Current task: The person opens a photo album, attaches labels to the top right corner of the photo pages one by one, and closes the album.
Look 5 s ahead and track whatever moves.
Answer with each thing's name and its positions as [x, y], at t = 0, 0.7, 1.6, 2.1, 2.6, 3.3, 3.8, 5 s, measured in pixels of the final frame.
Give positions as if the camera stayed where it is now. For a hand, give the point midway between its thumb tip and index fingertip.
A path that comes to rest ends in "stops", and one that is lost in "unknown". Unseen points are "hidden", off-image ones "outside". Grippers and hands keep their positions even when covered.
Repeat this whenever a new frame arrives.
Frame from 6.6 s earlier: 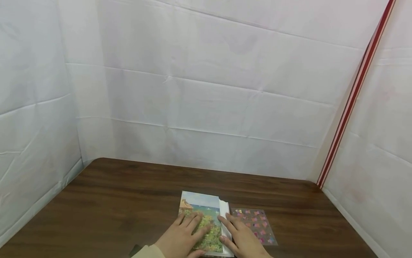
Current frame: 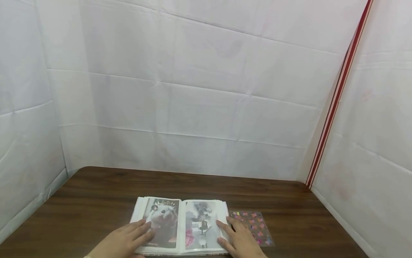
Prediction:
left hand: [151, 238] [152, 240] [157, 237] [190, 227] [203, 231] stops
right hand: [213, 226] [213, 227] [214, 226] [213, 226] [213, 226] [225, 214] [234, 216] [233, 221]

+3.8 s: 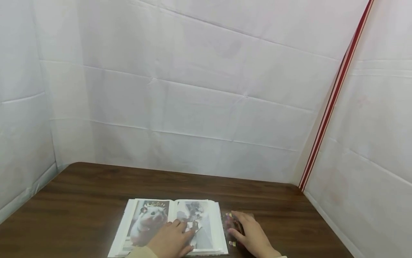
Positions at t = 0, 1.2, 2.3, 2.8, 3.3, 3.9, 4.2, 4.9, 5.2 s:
left hand: [192, 234] [192, 234] [192, 234] [198, 231] [222, 221] stops
right hand: [225, 217] [224, 222] [224, 224] [224, 225] stops

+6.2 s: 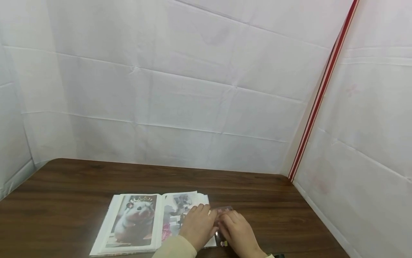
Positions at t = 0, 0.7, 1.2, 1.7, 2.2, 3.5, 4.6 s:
clear sheet of colorful stickers: [225, 222] [232, 223] [233, 222] [233, 222] [232, 222] [227, 222] [229, 223]
left hand: [212, 217] [212, 233] [212, 235] [213, 233] [215, 238] [213, 239] [190, 221]
right hand: [215, 219] [216, 223] [217, 220] [217, 221] [218, 222] [224, 218] [222, 219]

